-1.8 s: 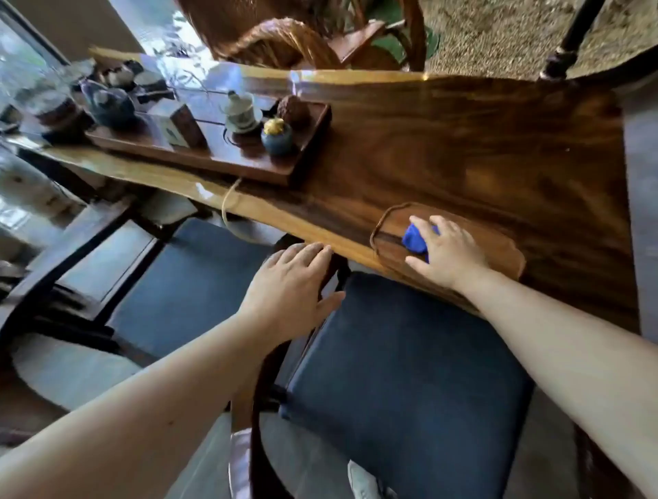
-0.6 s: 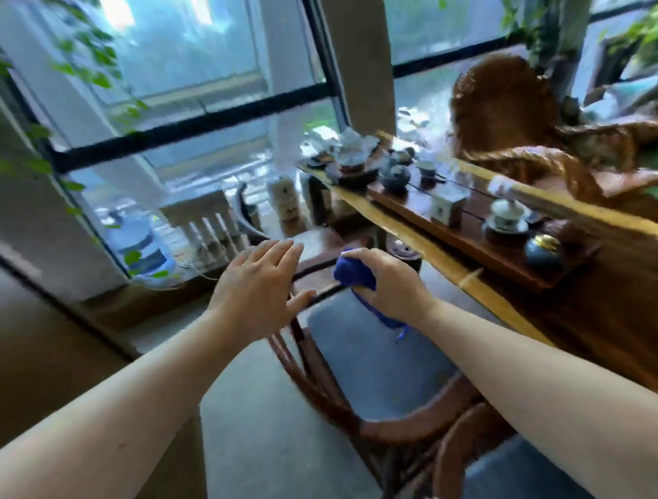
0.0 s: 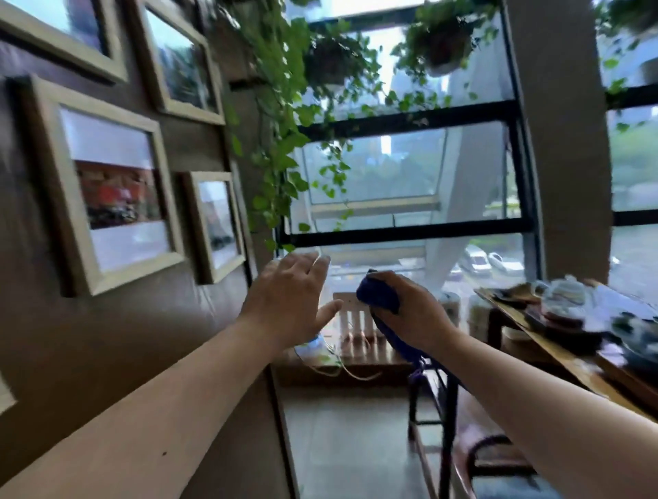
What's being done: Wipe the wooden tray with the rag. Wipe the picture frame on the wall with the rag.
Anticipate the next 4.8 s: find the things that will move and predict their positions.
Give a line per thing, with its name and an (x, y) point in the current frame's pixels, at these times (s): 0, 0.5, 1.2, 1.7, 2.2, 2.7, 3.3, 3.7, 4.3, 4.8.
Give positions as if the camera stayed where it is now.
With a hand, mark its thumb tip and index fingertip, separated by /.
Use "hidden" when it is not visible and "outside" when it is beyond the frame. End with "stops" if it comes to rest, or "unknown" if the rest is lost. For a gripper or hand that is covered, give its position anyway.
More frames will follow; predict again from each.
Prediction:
blue rag: (385, 305) (292, 200) (208, 79) (193, 66) (180, 66) (215, 99) (227, 117) (220, 102) outside outside
left hand: (343, 300)/(326, 251) (256, 188)/(237, 149) (182, 72)/(158, 16) (178, 83)/outside (176, 83)/outside (178, 84)/outside (184, 86)/outside (190, 85)/(158, 4) outside outside
right hand: (374, 308)/(370, 276) (279, 193)/(279, 172) (197, 66)/(198, 41) (187, 56)/(186, 32) (173, 65)/(164, 30) (209, 98)/(201, 76) (222, 115)/(212, 98) (214, 99)/(205, 77) outside outside

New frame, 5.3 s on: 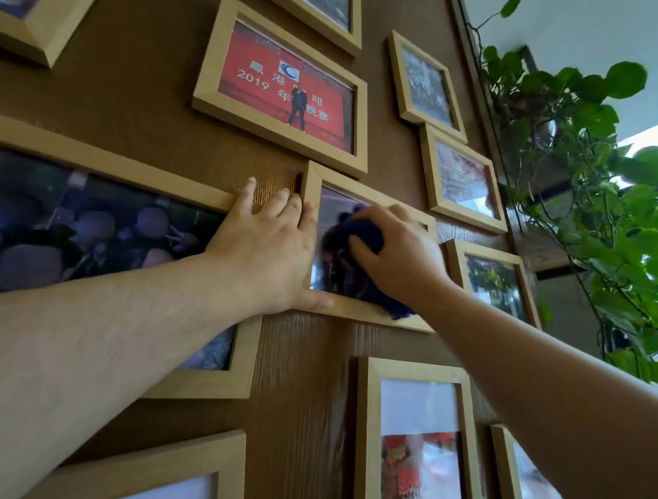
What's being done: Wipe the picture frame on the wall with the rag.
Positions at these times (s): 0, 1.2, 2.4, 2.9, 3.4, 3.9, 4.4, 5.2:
blue rag: (367, 252) (428, 306) (245, 233) (195, 247) outside (168, 278) (174, 286) (142, 341)
left hand: (338, 295)/(316, 195) (337, 304)/(310, 196) (109, 273)/(108, 142) outside outside outside stops
right hand: (350, 238)/(354, 215) (410, 304)/(398, 284) (224, 231)/(225, 192) (171, 226)/(188, 192) outside (147, 252)/(168, 218) (150, 261)/(169, 227) (111, 366)/(120, 321)

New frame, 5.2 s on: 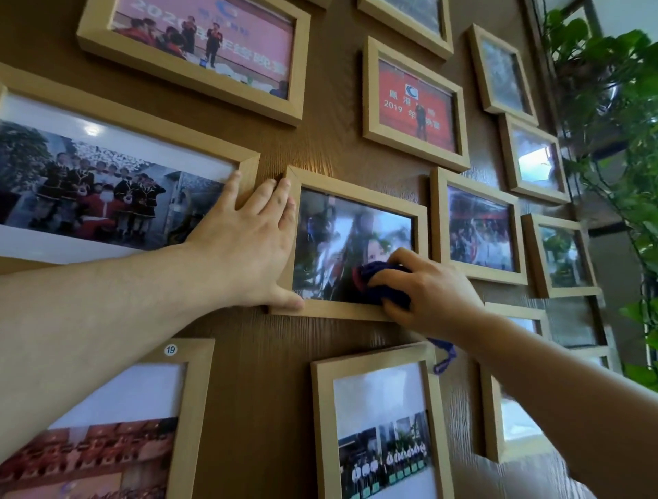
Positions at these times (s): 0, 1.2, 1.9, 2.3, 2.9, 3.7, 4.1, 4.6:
blue rag: (391, 290) (165, 201) (134, 194) (8, 193) (85, 226) (169, 243) (192, 218) (165, 211)
left hand: (309, 299)/(292, 188) (7, 252)/(17, 114) outside outside outside outside outside outside
right hand: (381, 303)/(370, 281) (158, 179)/(158, 139) (125, 167)/(130, 137) outside (82, 225)/(83, 182) (191, 269)/(179, 245) (199, 231)/(196, 204) (163, 201)/(156, 166)

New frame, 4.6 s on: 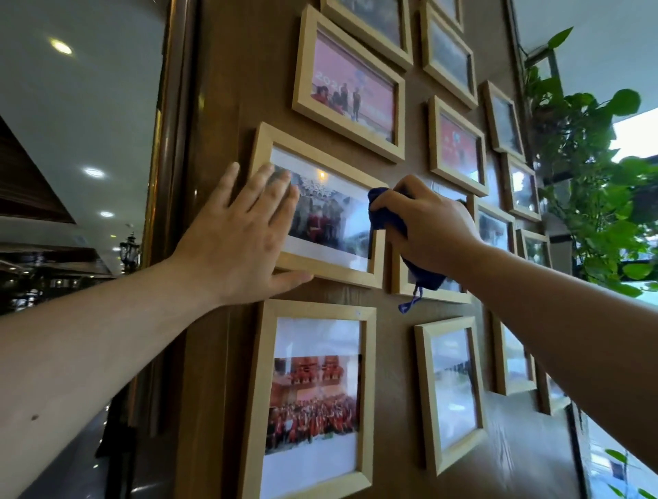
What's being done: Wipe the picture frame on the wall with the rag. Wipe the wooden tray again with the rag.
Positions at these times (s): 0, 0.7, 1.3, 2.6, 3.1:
blue rag: (399, 233) (630, 305) outside hidden hidden
left hand: (317, 267)/(288, 186) (622, 351)/(578, 300) outside unknown
right hand: (386, 225)/(377, 203) (612, 299)/(588, 276) outside unknown

